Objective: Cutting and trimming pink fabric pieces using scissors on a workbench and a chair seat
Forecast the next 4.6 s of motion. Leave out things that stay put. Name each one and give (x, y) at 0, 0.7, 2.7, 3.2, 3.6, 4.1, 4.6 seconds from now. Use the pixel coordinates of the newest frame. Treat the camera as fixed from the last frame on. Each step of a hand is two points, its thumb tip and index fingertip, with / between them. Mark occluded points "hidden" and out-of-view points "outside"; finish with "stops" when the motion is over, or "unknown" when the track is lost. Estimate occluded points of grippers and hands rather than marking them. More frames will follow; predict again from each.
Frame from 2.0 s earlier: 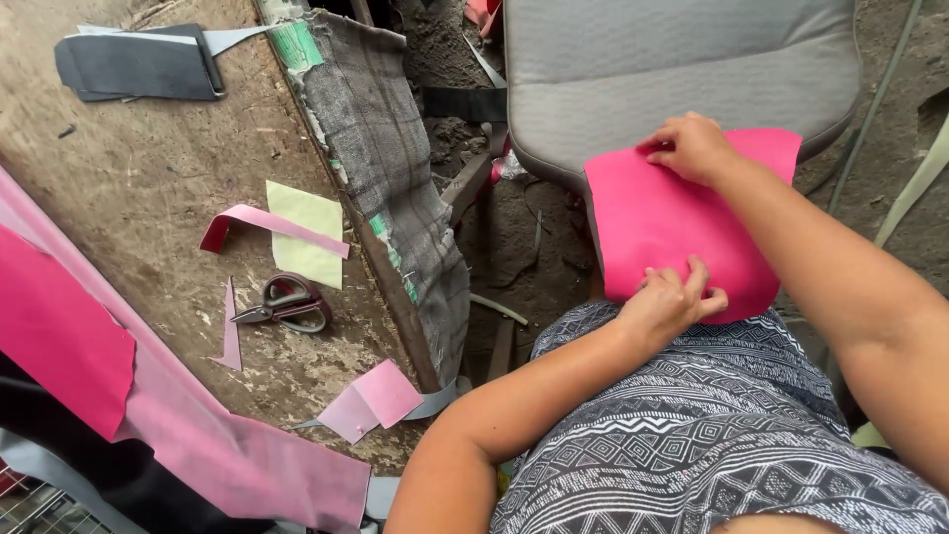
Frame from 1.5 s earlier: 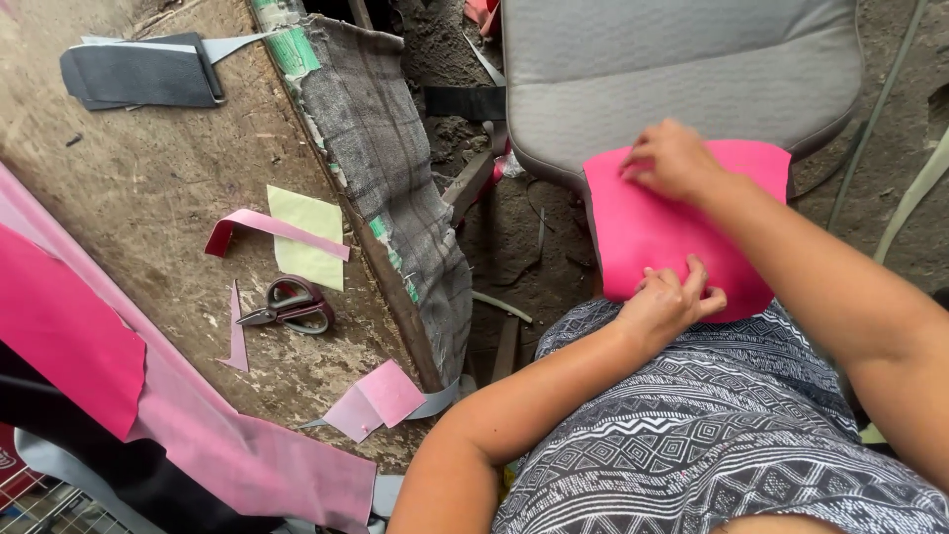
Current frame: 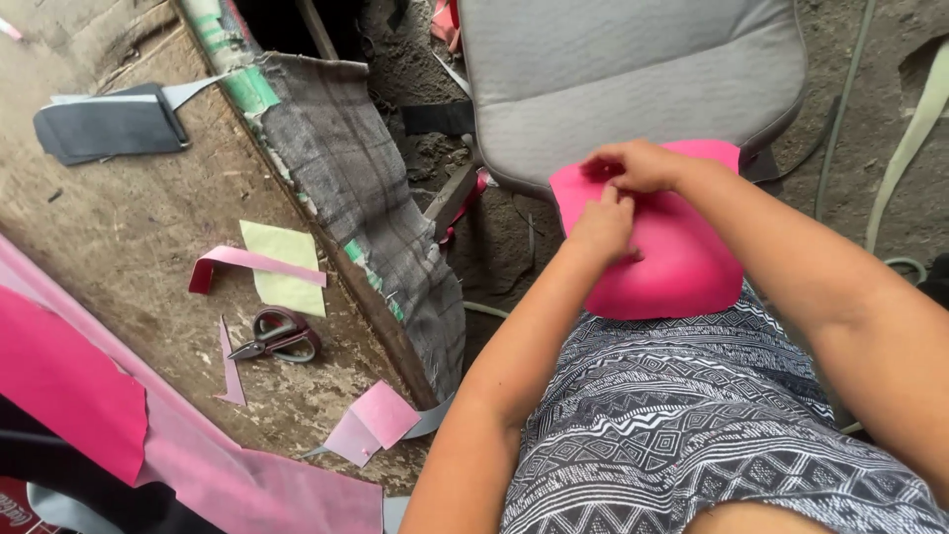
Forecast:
bright pink fabric piece: (660, 234) (652, 239) hidden (649, 200) (669, 223) (692, 275) (663, 185)
maroon-handled scissors: (270, 340) (270, 340) (270, 340) (270, 340) (270, 340) (265, 333) (645, 36)
right hand: (608, 188)/(580, 172) (658, 191)/(644, 195) (649, 276)/(668, 268) (652, 286)/(634, 277) (299, 344)/(290, 345) (289, 342)/(254, 327) (688, 123)/(633, 64)

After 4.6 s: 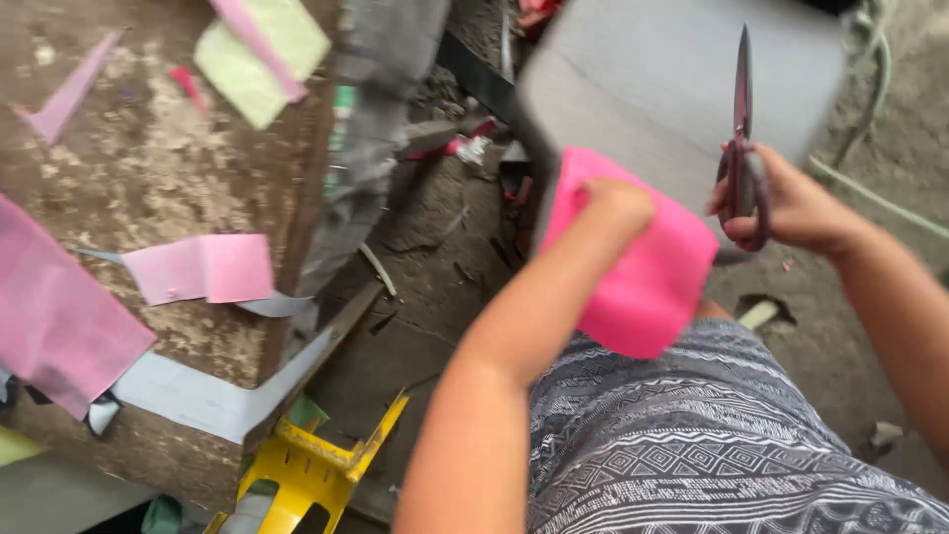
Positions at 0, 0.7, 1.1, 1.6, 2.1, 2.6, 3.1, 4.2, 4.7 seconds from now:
bright pink fabric piece: (635, 260) (619, 252) (607, 256) (640, 243) (636, 246) (632, 251) (616, 254) stops
maroon-handled scissors: (741, 148) (706, 213) (707, 212) (804, 284) (720, 305) (762, 296) (740, 281) (742, 252) (734, 243)
left hand: (633, 231)/(623, 208) (635, 221)/(626, 189) (632, 231)/(611, 192) (721, 230)/(662, 183) (714, 232)/(660, 183) (709, 245)/(648, 191) (692, 250)/(633, 195) (681, 256)/(618, 190) (679, 258)/(615, 193)
right hand: (717, 229)/(714, 160) (720, 257)/(717, 204) (721, 253)/(716, 203) (797, 306)/(789, 291) (731, 318)/(722, 307) (764, 303)/(761, 316) (741, 292)/(729, 289) (739, 266)/(732, 267) (727, 253)/(723, 260)

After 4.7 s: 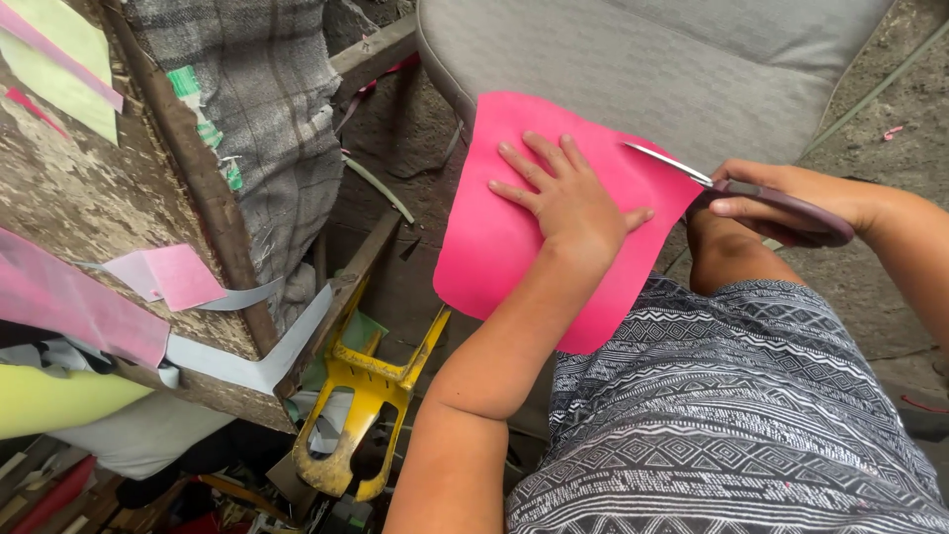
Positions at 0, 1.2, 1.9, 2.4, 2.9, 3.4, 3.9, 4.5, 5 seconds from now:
maroon-handled scissors: (727, 187) (673, 147) (650, 126) (624, 106) (607, 98) (595, 87) (585, 76) (571, 61) (677, 135)
left hand: (652, 213)/(561, 135) (654, 214)/(558, 137) (654, 209)/(559, 136) (566, 164)/(540, 133) (561, 163)/(540, 138) (559, 163)/(540, 137) (558, 164)/(539, 137) (559, 161)/(541, 138) (611, 190)/(542, 138)
right hand: (711, 207)/(712, 210) (657, 171)/(663, 168) (634, 152)/(643, 149) (614, 133)/(620, 128) (603, 124)/(602, 118) (598, 123)/(590, 107) (587, 115)/(577, 98) (572, 100)/(565, 76) (654, 174)/(678, 121)

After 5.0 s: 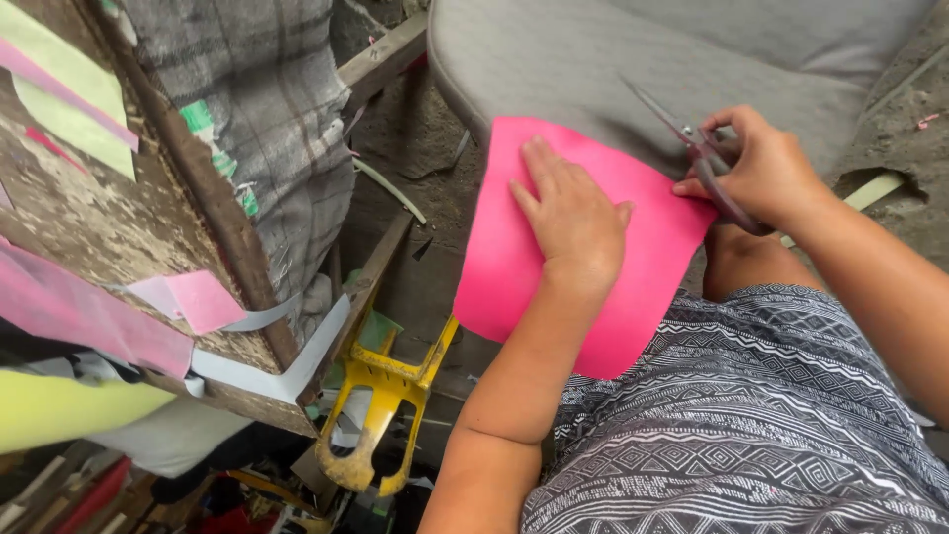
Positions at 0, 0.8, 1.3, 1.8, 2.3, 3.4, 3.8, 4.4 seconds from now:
maroon-handled scissors: (700, 151) (714, 163) (685, 158) (680, 159) (650, 141) (615, 116) (604, 110) (690, 141)
left hand: (631, 208)/(559, 157) (618, 201)/(549, 153) (609, 203)/(553, 155) (609, 202)/(554, 154) (588, 193)/(554, 155) (581, 184)/(555, 154) (580, 185)/(555, 155) (615, 207)/(556, 156)
right hand: (676, 192)/(701, 136) (708, 191)/(702, 192) (676, 186)/(676, 184) (665, 185)/(674, 181) (640, 173)/(638, 157) (614, 149)/(613, 133) (606, 148)/(600, 128) (665, 180)/(689, 133)

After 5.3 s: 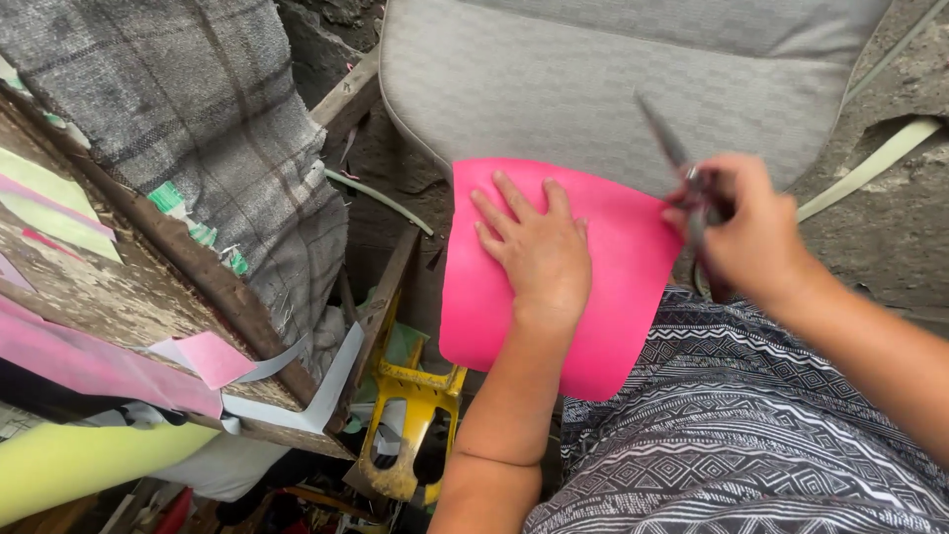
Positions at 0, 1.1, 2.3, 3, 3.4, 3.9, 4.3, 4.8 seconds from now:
maroon-handled scissors: (691, 190) (757, 217) (723, 209) (691, 195) (668, 186) (643, 178) (623, 174) (602, 164)
left hand: (586, 225)/(547, 186) (618, 232)/(517, 181) (619, 235)/(520, 182) stops
right hand: (672, 219)/(695, 181) (763, 244)/(730, 229) (714, 237)/(716, 227) (679, 224)/(692, 218) (654, 217)/(664, 208) (632, 210)/(643, 198) (611, 206)/(618, 191) (596, 201)/(604, 179)

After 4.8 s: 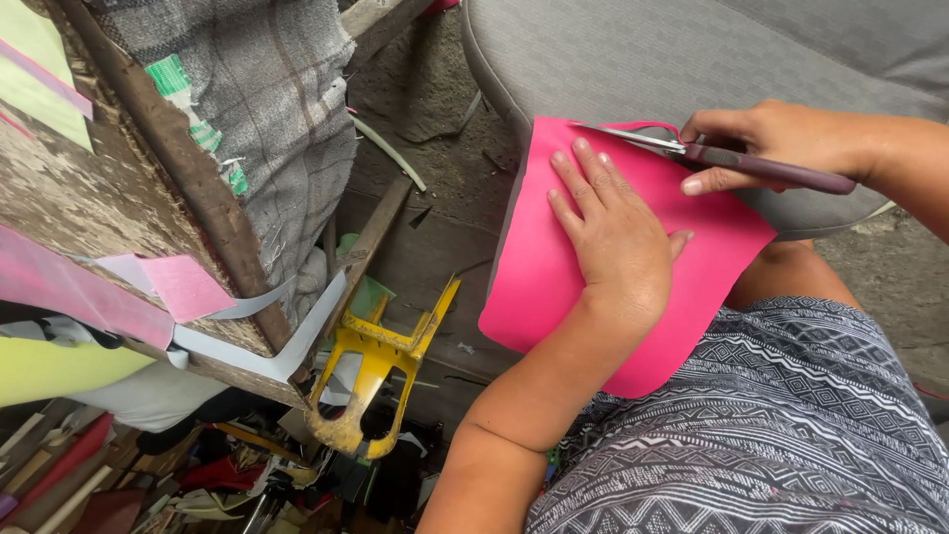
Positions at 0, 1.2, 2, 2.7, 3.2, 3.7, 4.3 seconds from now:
maroon-handled scissors: (700, 153) (651, 114) (705, 211) (791, 220) (722, 210) (806, 217) (778, 209)
thin pink fabric strip: (645, 125) (625, 39) hidden hidden hidden hidden hidden
left hand: (686, 239)/(604, 158) (687, 240)/(604, 158) (643, 220)/(607, 164) (678, 237)/(607, 159) (656, 221)/(608, 160) (654, 220)/(627, 168) (632, 198)/(596, 152)
right hand: (686, 193)/(692, 170) (643, 157)/(638, 119) (698, 214)/(716, 169) (760, 245)/(807, 212) (711, 232)/(742, 195) (746, 241)/(809, 209) (742, 238)/(795, 203)

